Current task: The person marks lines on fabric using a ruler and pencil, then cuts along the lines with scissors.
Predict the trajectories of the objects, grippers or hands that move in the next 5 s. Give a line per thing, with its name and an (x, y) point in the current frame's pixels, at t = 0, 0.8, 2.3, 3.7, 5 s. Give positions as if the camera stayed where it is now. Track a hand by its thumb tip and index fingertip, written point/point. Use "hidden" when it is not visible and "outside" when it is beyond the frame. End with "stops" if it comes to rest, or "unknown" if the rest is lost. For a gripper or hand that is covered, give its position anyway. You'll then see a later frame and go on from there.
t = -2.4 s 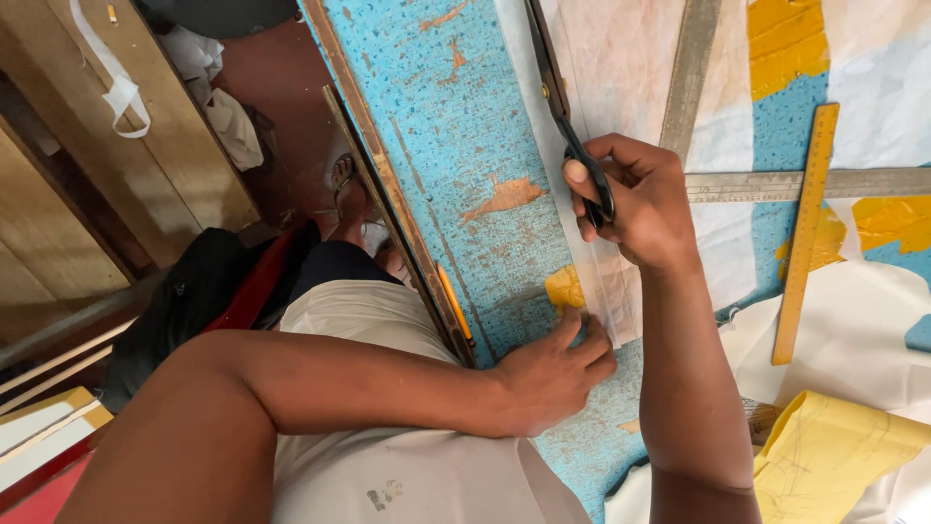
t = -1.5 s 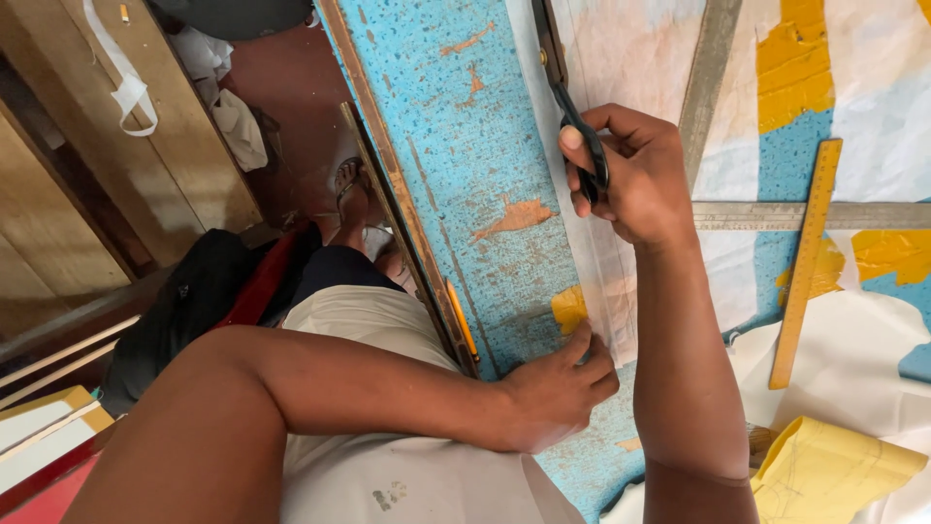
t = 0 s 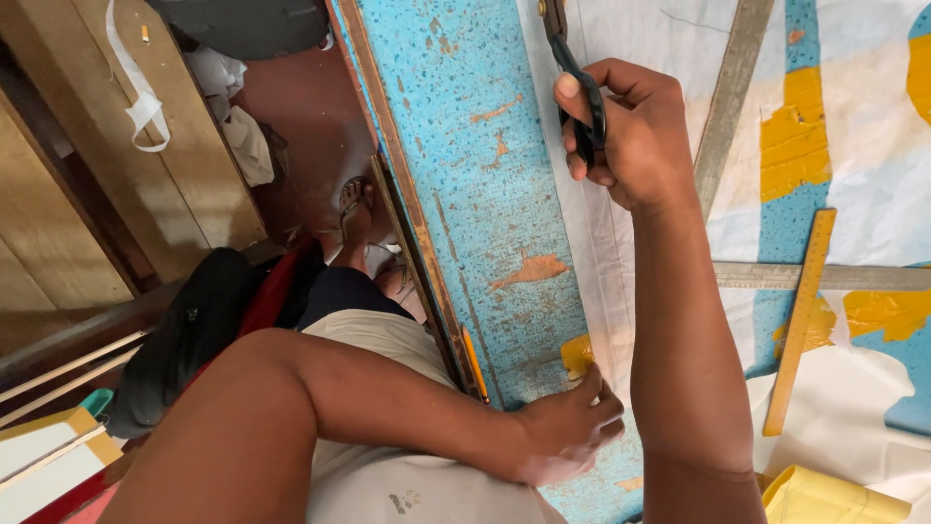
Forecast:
black tailor's scissors: (557, 32) outside outside (727, 397) (642, 452)
left hand: (587, 459)/(588, 434) (582, 451)/(581, 435) (591, 447)/(592, 427) (593, 465)/(599, 441) (622, 469)/(637, 409)
right hand: (556, 78)/(571, 112) outside/(561, 39) outside (745, 492)/(723, 446) outside/(658, 497)

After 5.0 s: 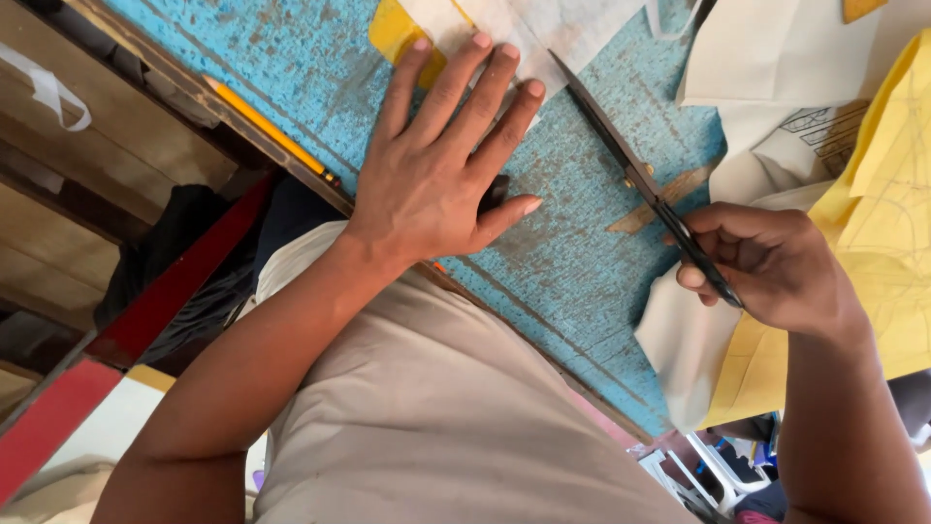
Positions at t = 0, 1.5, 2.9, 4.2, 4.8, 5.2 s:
black tailor's scissors: (644, 183) (637, 165) (616, 132) (590, 100) (574, 80) (560, 53)
left hand: (552, 197)/(539, 86) (544, 197)/(542, 87) (540, 204)/(538, 85) stops
right hand: (694, 278)/(686, 236) (672, 267)/(686, 235) (646, 233)/(658, 203) (626, 205)/(642, 184) (611, 186)/(618, 161) (598, 164)/(606, 140)

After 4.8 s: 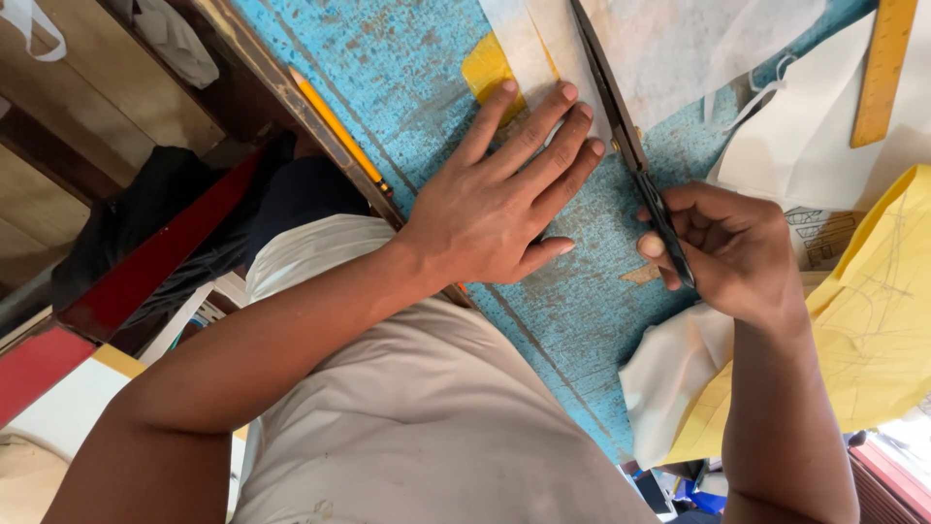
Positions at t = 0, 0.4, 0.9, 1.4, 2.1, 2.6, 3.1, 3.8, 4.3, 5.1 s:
black tailor's scissors: (627, 143) (623, 118) (613, 90) (601, 57) (586, 15) outside outside outside outside outside
right hand: (643, 241)/(651, 220) (640, 222)/(647, 201) (631, 194)/(643, 178) (618, 164)/(628, 150) (605, 131)/(616, 120) (593, 105)/(606, 101) (580, 76)/(590, 76) (547, 9)/(565, 19) outside outside

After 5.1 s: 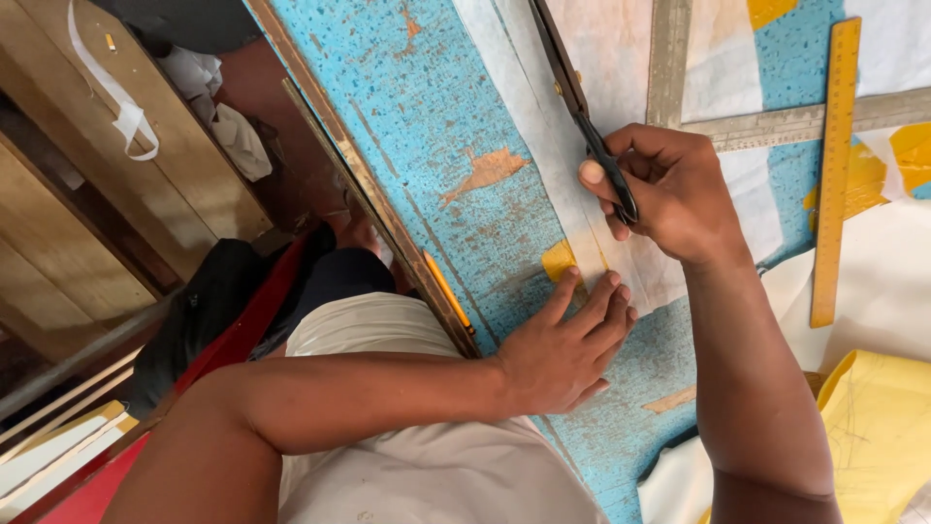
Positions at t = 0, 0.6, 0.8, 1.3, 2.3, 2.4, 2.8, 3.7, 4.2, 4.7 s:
black tailor's scissors: (570, 90) (548, 41) (542, 28) outside outside outside outside outside outside outside
left hand: (608, 377)/(633, 313) (612, 387)/(627, 318) (615, 381)/(624, 321) (618, 370)/(631, 311) (618, 370)/(635, 311) (617, 373)/(635, 310) (617, 369)/(631, 315) (631, 367)/(637, 320) (635, 372)/(641, 323) (631, 349)/(646, 316)
right hand: (581, 170)/(592, 176) (558, 118)/(578, 143) (553, 106)/(575, 131) (530, 56)/(558, 87) outside outside outside outside outside outside

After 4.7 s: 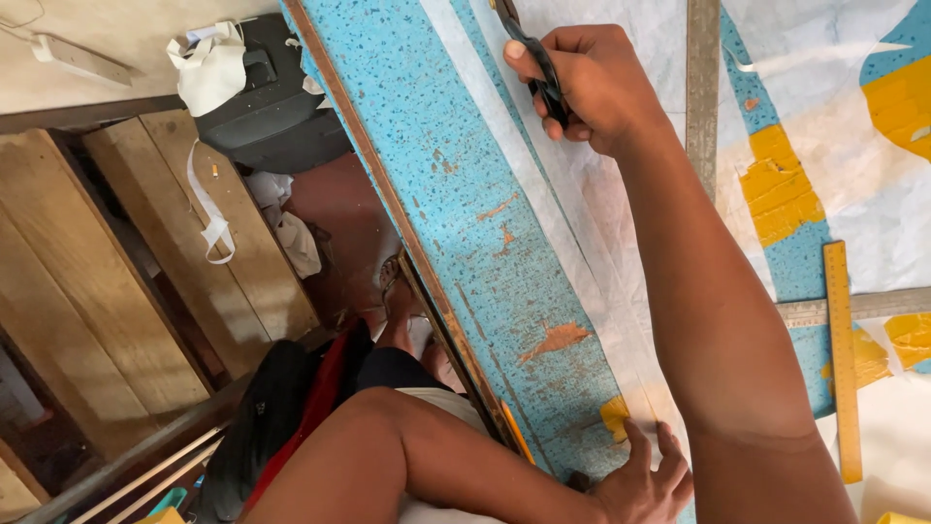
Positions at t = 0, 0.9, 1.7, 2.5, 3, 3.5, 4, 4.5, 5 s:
black tailor's scissors: (514, 23) outside outside outside (498, 358) outside outside outside outside
right hand: (504, 47)/(542, 83) outside outside outside (465, 459)/(450, 442) outside/(201, 58) outside outside outside

